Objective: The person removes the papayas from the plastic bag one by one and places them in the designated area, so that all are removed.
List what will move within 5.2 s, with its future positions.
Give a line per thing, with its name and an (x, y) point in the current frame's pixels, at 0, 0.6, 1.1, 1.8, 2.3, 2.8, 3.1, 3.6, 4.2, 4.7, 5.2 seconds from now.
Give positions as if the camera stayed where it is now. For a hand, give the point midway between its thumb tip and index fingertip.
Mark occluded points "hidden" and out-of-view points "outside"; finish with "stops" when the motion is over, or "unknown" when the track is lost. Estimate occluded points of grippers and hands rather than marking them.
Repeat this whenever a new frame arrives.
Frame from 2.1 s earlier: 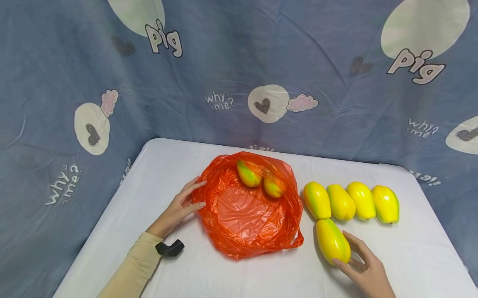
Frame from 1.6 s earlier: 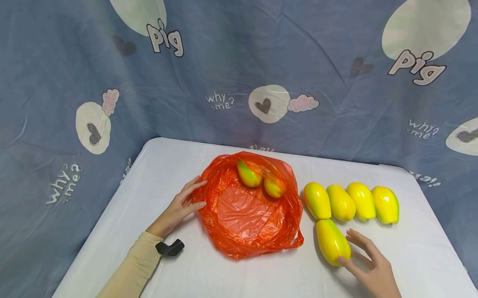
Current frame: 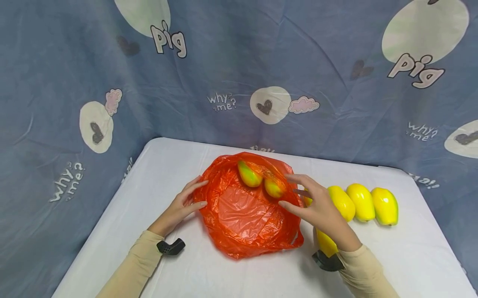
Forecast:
yellow-green papaya: (251, 173) (251, 173) (251, 173) (248, 170) (247, 177) (244, 176) (243, 178) (243, 180) (249, 183) (258, 185) (277, 187)
right hand: (274, 190) (244, 184) (236, 177) (235, 169) (236, 171) (235, 176) (233, 178) (233, 179) (239, 183) (249, 185) (270, 188)

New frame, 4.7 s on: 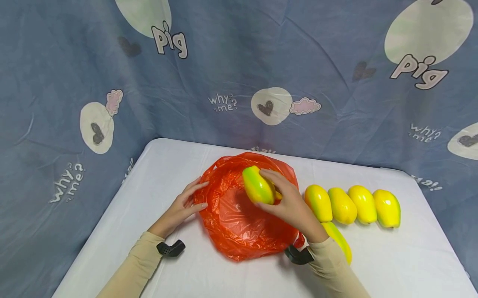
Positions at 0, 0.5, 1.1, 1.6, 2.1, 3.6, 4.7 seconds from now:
yellow-green papaya: (258, 186) (278, 189) (304, 194) (323, 197) (342, 207) (364, 242) (359, 249)
right hand: (250, 187) (271, 190) (298, 194) (317, 198) (336, 207) (356, 241) (352, 243)

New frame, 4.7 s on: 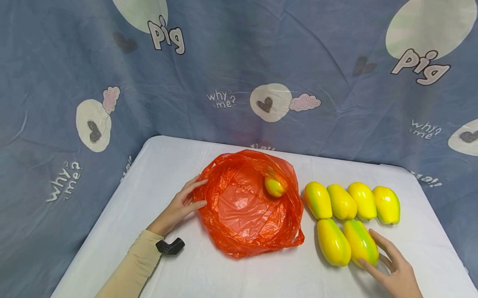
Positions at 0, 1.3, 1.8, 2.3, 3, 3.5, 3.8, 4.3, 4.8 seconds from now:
yellow-green papaya: (275, 183) (275, 183) (275, 183) hidden hidden (265, 178) (260, 180) (258, 182) (257, 185)
right hand: (352, 240) (313, 199) (253, 189) (245, 182) (255, 179) (254, 179) (252, 181) (250, 183) (249, 185)

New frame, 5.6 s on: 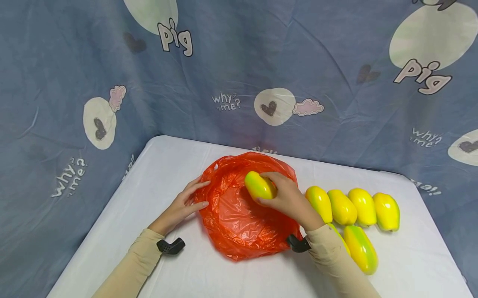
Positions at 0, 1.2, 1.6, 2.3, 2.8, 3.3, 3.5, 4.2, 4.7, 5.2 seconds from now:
yellow-green papaya: (260, 188) (292, 189) (315, 193) (345, 198) (368, 204) (385, 214) (389, 218) (392, 242) (390, 247) (386, 250)
right hand: (250, 186) (285, 187) (308, 191) (339, 196) (363, 202) (380, 210) (383, 216) (387, 234) (384, 239) (380, 244)

